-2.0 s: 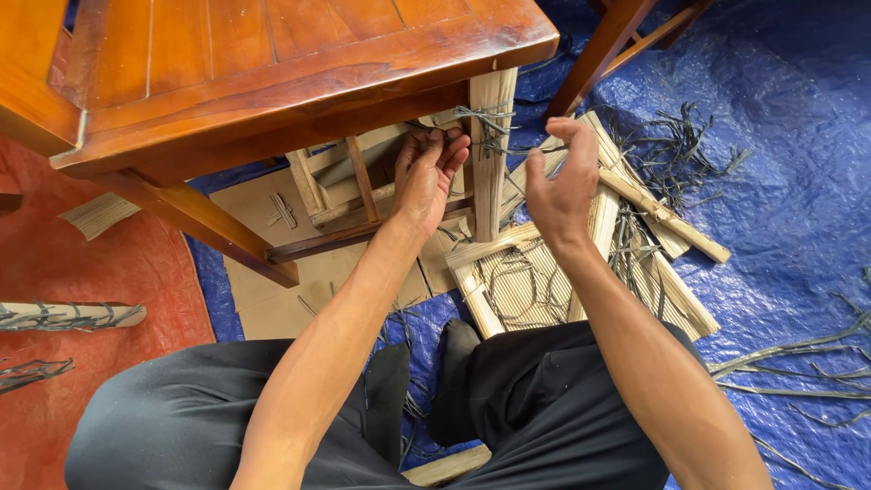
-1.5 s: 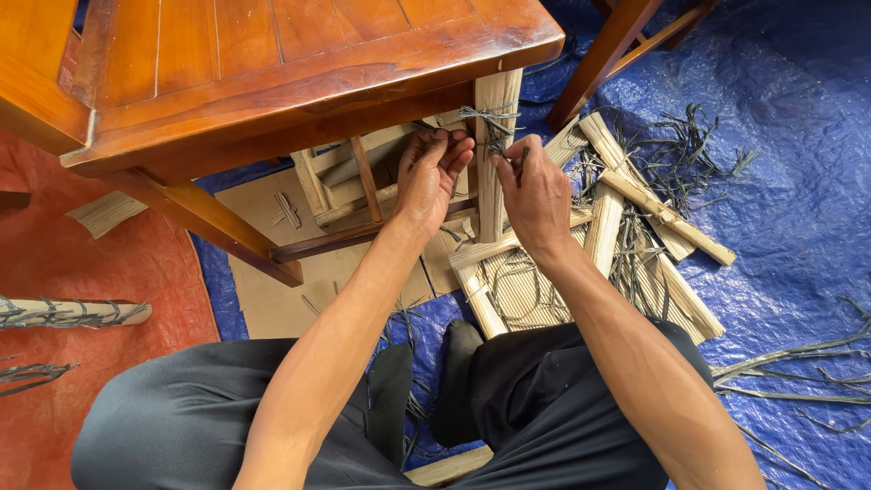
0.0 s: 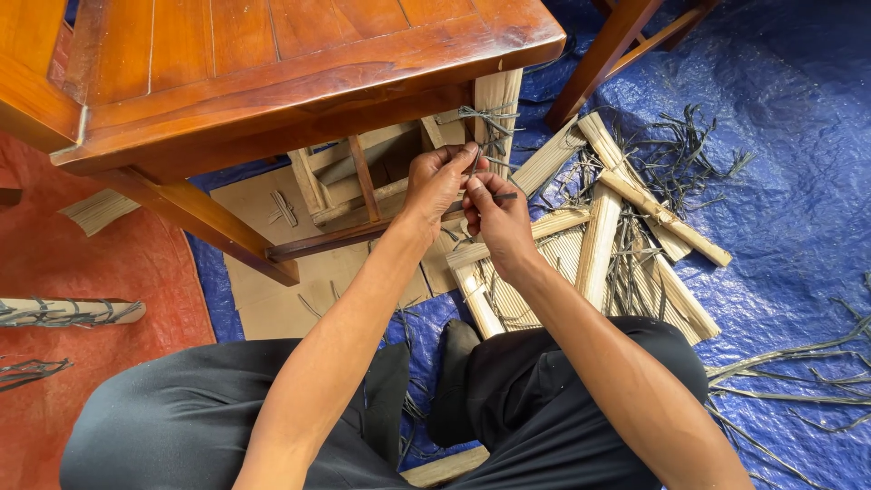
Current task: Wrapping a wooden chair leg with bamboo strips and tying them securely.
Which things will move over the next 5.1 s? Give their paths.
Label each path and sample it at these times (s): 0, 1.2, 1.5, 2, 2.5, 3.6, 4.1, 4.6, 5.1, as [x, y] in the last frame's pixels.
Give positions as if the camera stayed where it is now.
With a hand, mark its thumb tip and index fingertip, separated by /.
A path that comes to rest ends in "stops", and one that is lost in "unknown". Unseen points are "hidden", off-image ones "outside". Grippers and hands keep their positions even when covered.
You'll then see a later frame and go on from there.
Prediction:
gray twine tie: [480, 157] [482, 151] [488, 148] [482, 149] [486, 155] [499, 147] stops
gray twine tie: hidden hidden hidden hidden hidden [528, 307] [530, 302] [505, 310] [486, 300]
left hand: [472, 146]/[480, 162] [472, 154]/[468, 157] [479, 156]/[476, 145] [461, 139]/[456, 139] [462, 139]/[457, 137] [477, 310]/[471, 294] [524, 326]/[526, 312] [516, 365]/[517, 351] [485, 279]/[495, 286]
right hand: [472, 179]/[462, 188] [486, 152]/[481, 157] [489, 152]/[483, 157] [493, 153]/[483, 161] [531, 169]/[523, 172] [518, 320]/[523, 313] [529, 294]/[520, 302] [506, 300]/[504, 307] [485, 308]/[481, 315]

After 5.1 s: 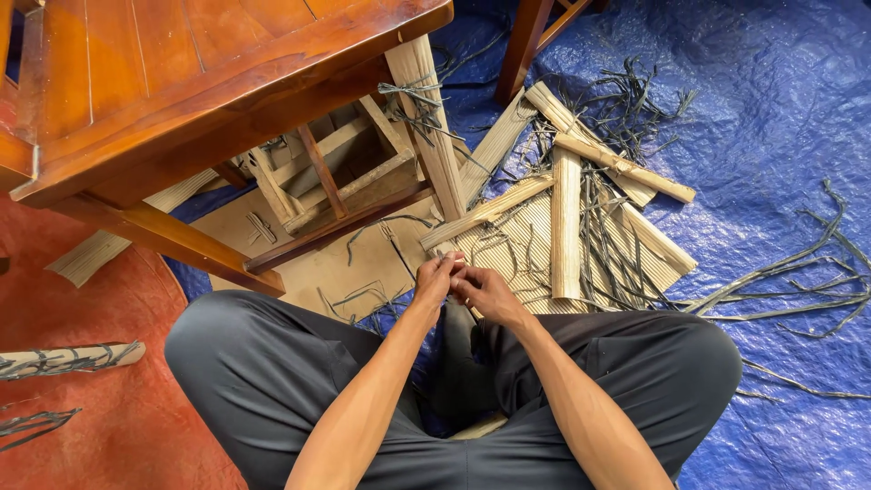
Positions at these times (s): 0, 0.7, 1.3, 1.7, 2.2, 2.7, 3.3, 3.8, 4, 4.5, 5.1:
gray twine tie: [456, 272] [462, 237] [447, 112] [451, 109] [443, 137] [430, 154] [415, 173] [413, 160] [415, 158] stops
left hand: [451, 253]/[464, 257] [464, 257]/[465, 266] [387, 140]/[382, 121] [404, 116]/[402, 118] [387, 143]/[390, 148] [391, 161]/[393, 168] [408, 179]/[409, 178] [417, 177]/[418, 174] [417, 169]/[416, 169] [404, 168]/[421, 146] [414, 168]/[412, 161]
right hand: [455, 279]/[453, 287] [463, 247]/[452, 250] [461, 120]/[457, 123] [453, 111]/[447, 112] [452, 160]/[464, 172] [424, 185]/[428, 179] [421, 171]/[423, 161] [426, 163]/[416, 146] [425, 168]/[414, 148] [423, 159]/[418, 154] [424, 155]/[422, 154]

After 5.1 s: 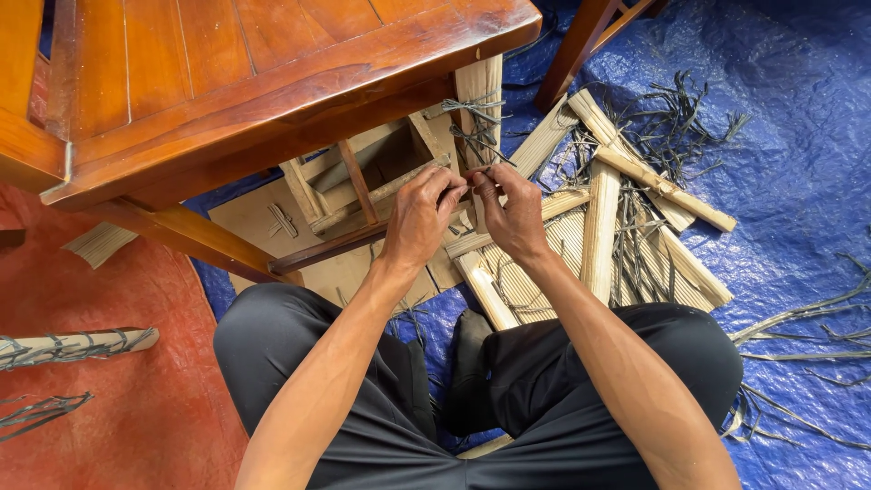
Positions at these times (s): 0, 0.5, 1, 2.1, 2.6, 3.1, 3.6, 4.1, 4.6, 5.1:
gray twine tie: [468, 177] [470, 176] [477, 171] [483, 163] [481, 158] [478, 163] [474, 174] [466, 183] [471, 175] [476, 164]
left hand: [463, 191]/[461, 184] [446, 175]/[463, 162] [474, 165]/[466, 175] [449, 155]/[448, 162] [446, 152]/[446, 154] [472, 164]/[462, 162] [469, 164]/[467, 168] [467, 165]/[473, 176] [467, 168]/[469, 173] [471, 170]/[462, 170]
right hand: [474, 177]/[470, 175] [471, 185]/[471, 177] [478, 184]/[485, 174] [487, 172]/[499, 166] [489, 168]/[492, 170] [486, 165]/[485, 171] [480, 173]/[474, 179] [466, 184]/[463, 191] [474, 176]/[469, 179] [483, 166]/[479, 174]

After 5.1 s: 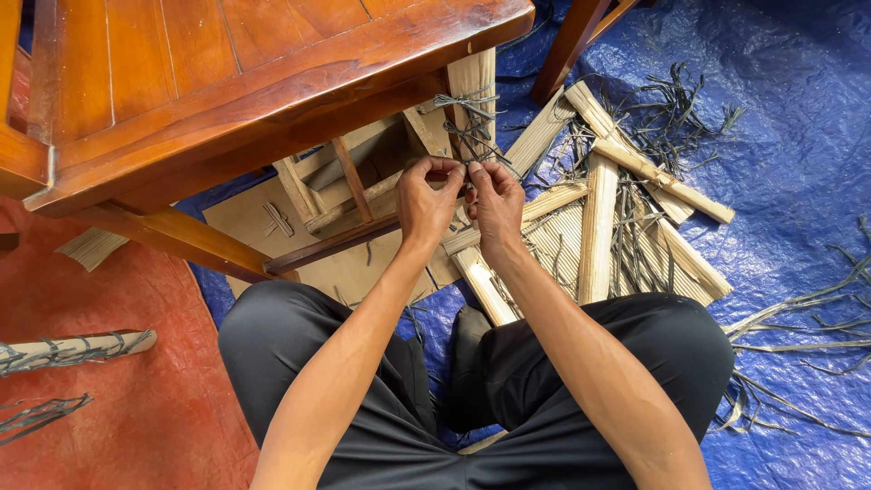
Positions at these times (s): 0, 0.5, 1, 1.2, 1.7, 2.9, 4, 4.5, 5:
gray twine tie: hidden hidden hidden hidden hidden [512, 183] [477, 127] [486, 152] [481, 172]
left hand: [463, 168]/[454, 168] [456, 168]/[448, 166] [521, 235]/[516, 226] [567, 269]/[568, 262] [545, 309]/[558, 310] [508, 195]/[507, 186] [429, 141]/[428, 131] [436, 156]/[435, 159] [425, 170]/[422, 171]
right hand: [475, 164]/[471, 172] [485, 172]/[477, 181] [691, 248]/[686, 232] [698, 286]/[690, 275] [617, 340]/[620, 327] [534, 189]/[528, 167] [487, 139]/[486, 146] [494, 147]/[502, 155] [493, 183]/[502, 201]

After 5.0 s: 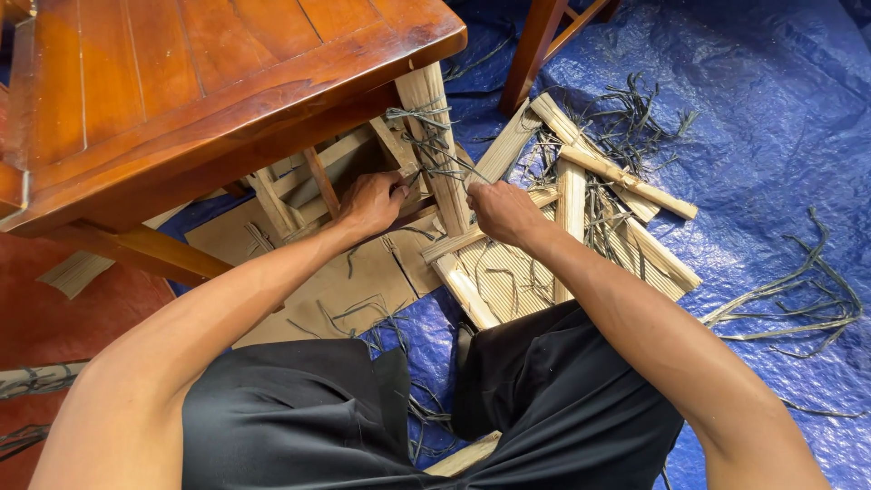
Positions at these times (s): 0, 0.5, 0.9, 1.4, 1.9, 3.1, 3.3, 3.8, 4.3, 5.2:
gray twine tie: [460, 186] [450, 192] [427, 195] [424, 193] [434, 188] [435, 193] [438, 191] [443, 182] [444, 174] [443, 191]
left hand: [406, 187]/[403, 188] [407, 195]/[402, 202] [413, 201]/[408, 207] [419, 213]/[416, 214] [434, 203]/[430, 201] [436, 188]/[437, 205] [423, 186]/[426, 194] [404, 173]/[409, 175] [404, 158]/[404, 165] [433, 181]/[426, 185]
right hand: [472, 196]/[482, 213] [464, 209]/[458, 202] [435, 215]/[437, 206] [432, 198]/[432, 186] [437, 202]/[432, 186] [438, 200]/[438, 192] [444, 193]/[447, 190] [458, 186]/[462, 180] [455, 176]/[462, 184] [450, 191]/[443, 198]

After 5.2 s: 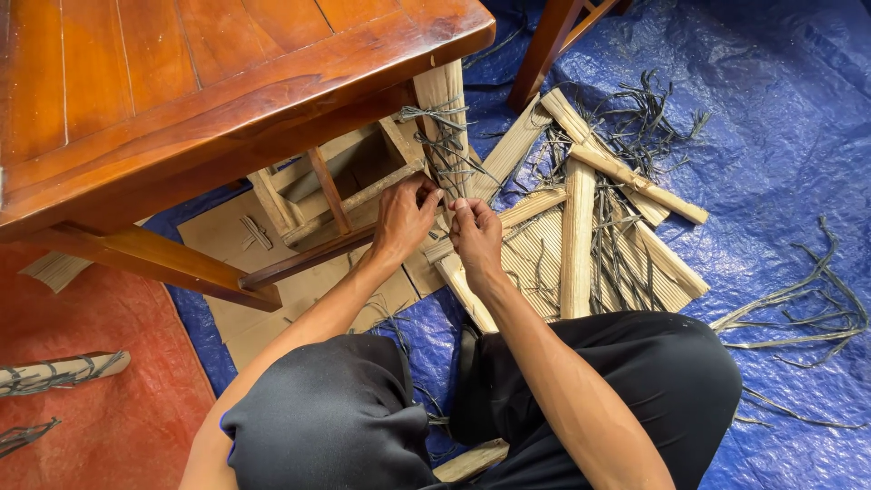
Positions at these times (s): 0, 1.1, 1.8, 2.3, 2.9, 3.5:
left hand: [440, 188]/[434, 192] [442, 198]/[443, 201] [443, 201]/[437, 196] [434, 188]/[427, 190] [309, 299]/[359, 289] [238, 445]/[262, 412]
right hand: [458, 198]/[451, 206] [452, 203]/[447, 204] [452, 199]/[446, 201] [465, 193]/[456, 199] [490, 225]/[485, 227] [472, 287]/[471, 290]

